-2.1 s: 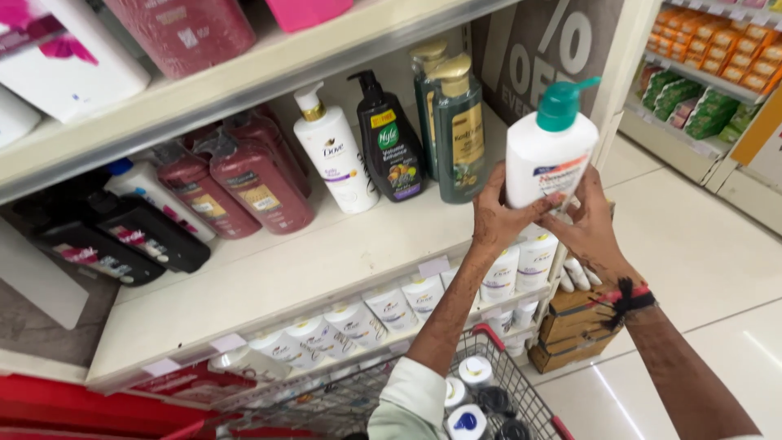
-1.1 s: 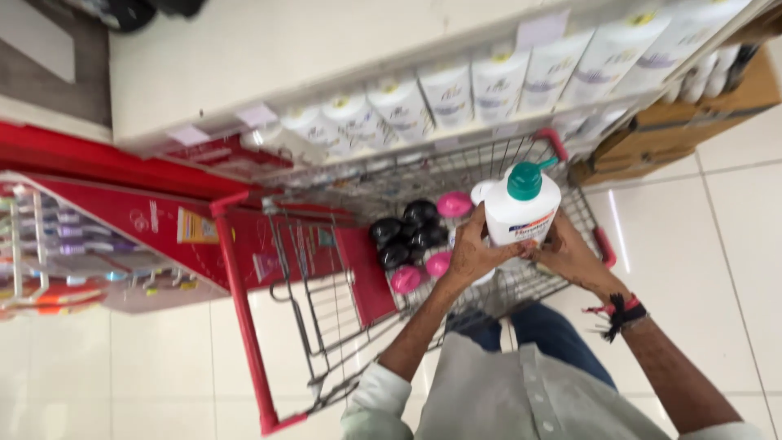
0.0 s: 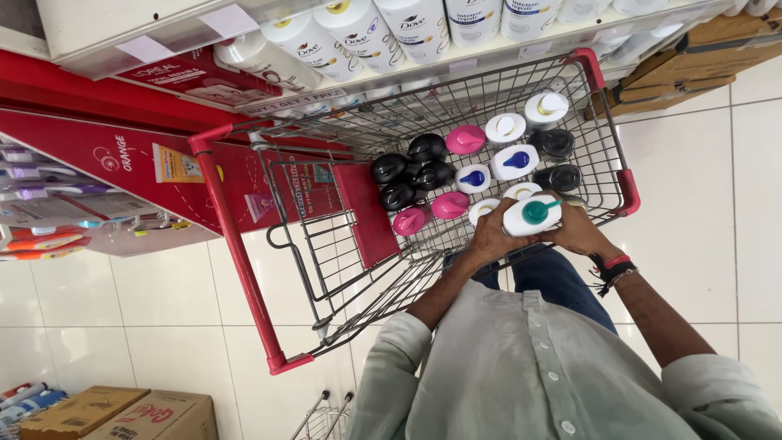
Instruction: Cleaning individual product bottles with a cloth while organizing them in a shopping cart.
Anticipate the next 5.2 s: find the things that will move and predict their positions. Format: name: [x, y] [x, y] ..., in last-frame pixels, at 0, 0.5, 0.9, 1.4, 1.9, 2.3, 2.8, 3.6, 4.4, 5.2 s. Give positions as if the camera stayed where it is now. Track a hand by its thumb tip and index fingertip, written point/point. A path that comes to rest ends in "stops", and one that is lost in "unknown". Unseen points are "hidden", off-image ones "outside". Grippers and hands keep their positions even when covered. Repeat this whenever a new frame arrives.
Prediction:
white Himalaya bottle with teal pump: [532, 216] [525, 215] [490, 233] [467, 243] [463, 249] [466, 244] [464, 244] [457, 262] stops
left hand: [536, 240]/[523, 202] [520, 244]/[517, 201] [488, 259]/[483, 216] [470, 262]/[464, 227] [465, 264]/[462, 233] [459, 241]/[462, 226] [456, 247]/[454, 231] [450, 169]/[444, 145] outside outside
right hand: [533, 238]/[537, 194] [525, 245]/[524, 213] [493, 258]/[488, 220] [477, 263]/[467, 226] [470, 263]/[465, 231] [470, 253]/[464, 234] [477, 251]/[468, 228] [557, 121]/[552, 100] outside outside

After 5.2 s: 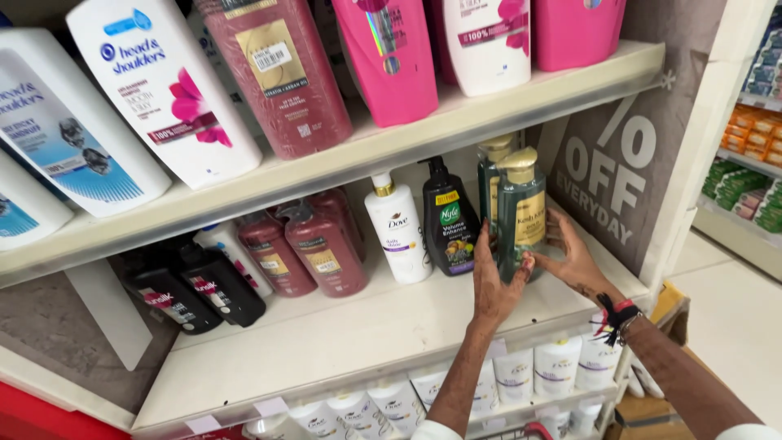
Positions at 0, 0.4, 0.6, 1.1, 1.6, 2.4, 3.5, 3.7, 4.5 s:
green Kesh King bottle with gold pump: [522, 218] [525, 221] [530, 228] [501, 307] [411, 429] outside outside outside outside
left hand: [532, 262]/[483, 223] [538, 255]/[499, 220] [533, 257]/[500, 223] [500, 342]/[470, 296] outside/[387, 423] outside outside outside outside
right hand: [526, 257]/[544, 206] [532, 248]/[539, 220] [534, 251]/[542, 226] [510, 336]/[519, 298] outside/[438, 413] outside outside outside outside

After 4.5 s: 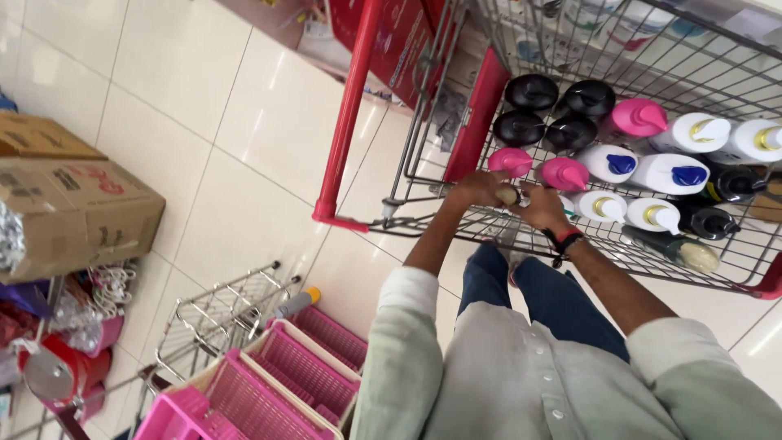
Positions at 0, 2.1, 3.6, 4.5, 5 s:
green Kesh King bottle with gold pump: [508, 194] [479, 170] [479, 170] [479, 170] hidden
grey cleaning cloth: hidden [356, 212] [450, 27] outside outside
left hand: [503, 208]/[508, 178] [382, 209]/[370, 198] [476, 39]/[429, 67] outside outside
right hand: [506, 209]/[517, 185] [630, 217]/[630, 201] outside outside outside

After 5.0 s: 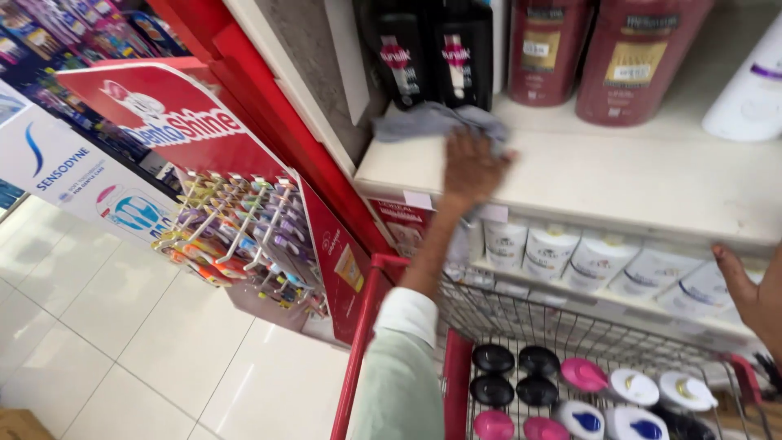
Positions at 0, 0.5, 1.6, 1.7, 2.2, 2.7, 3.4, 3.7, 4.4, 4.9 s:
grey cleaning cloth: [442, 125] [435, 131] [586, 155] [593, 157] [511, 143] [600, 154] [632, 154] [608, 147] [638, 163] [689, 175]
left hand: [514, 150]/[485, 125] [478, 146]/[459, 123] [654, 196]/[615, 163] [656, 203]/[625, 167] [550, 164]/[524, 145] [674, 189]/[629, 153] [672, 204]/[638, 160] [645, 193]/[616, 154] [642, 220]/[639, 180] [700, 237]/[694, 198]
right hand: [717, 258]/[757, 247] [720, 261]/[711, 260] [712, 268]/outside [713, 268]/[781, 244] [711, 272]/[778, 239] [717, 262]/outside [707, 263]/outside [715, 254]/[778, 210] [629, 184]/[637, 148] [689, 209]/[706, 165]

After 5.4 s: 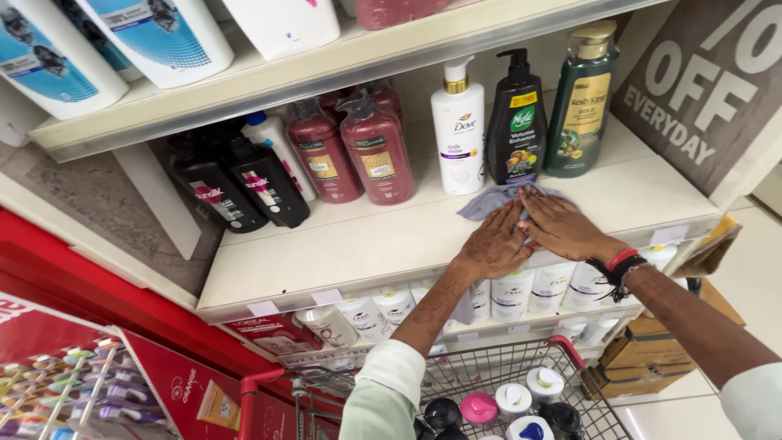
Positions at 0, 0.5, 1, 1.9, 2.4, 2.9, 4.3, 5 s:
grey cleaning cloth: [511, 204] [613, 192] [665, 177] [682, 213] [652, 223] [512, 246] [237, 392] outside
black Sunsilk pump bottle: [402, 439] [402, 439] [402, 439] [402, 439] [402, 439] [402, 439] [402, 439] [429, 396]
left hand: [533, 249]/[524, 217] [642, 242]/[626, 208] [687, 225]/[671, 185] [692, 262]/[709, 239] [633, 276]/[652, 256] [472, 286]/[495, 275] [186, 427]/[203, 419] outside
right hand: [526, 227]/[525, 191] [631, 221]/[628, 186] [662, 198]/[670, 170] [699, 259]/[716, 218] [683, 255]/[693, 242] [528, 269]/[527, 248] [290, 383]/[277, 360] [451, 399]/[436, 375]

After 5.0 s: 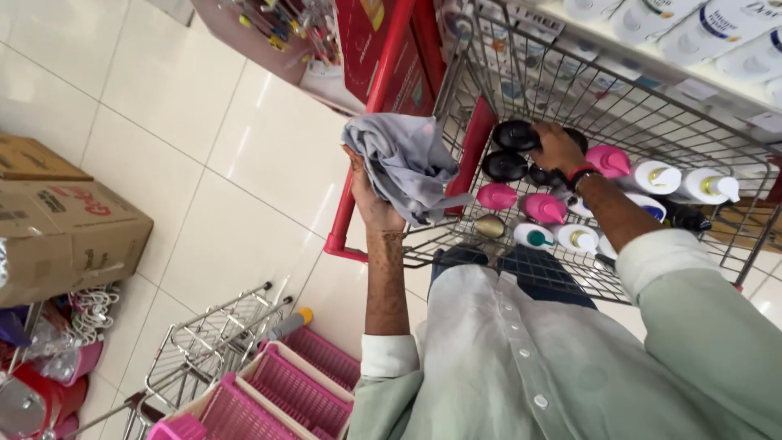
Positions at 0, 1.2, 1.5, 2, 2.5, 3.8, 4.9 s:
grey cleaning cloth: [403, 163] [492, 128] [510, 113] [521, 139] [539, 124] [582, 118] [564, 129]
black Sunsilk pump bottle: [517, 136] [524, 127] [541, 127] [579, 151] [583, 163] [553, 214] [593, 182]
left hand: [349, 152]/[376, 131] [523, 158]/[481, 115] [544, 151]/[516, 98] [576, 154]/[541, 102] [592, 146]/[546, 104] [522, 101]/[542, 94] [636, 180]/[618, 141]
right hand: [530, 152]/[533, 123] [522, 137]/[517, 114] [544, 136]/[537, 107] [552, 128]/[565, 62] [550, 193]/[579, 148] [553, 242]/[557, 202] [549, 215]/[591, 184]

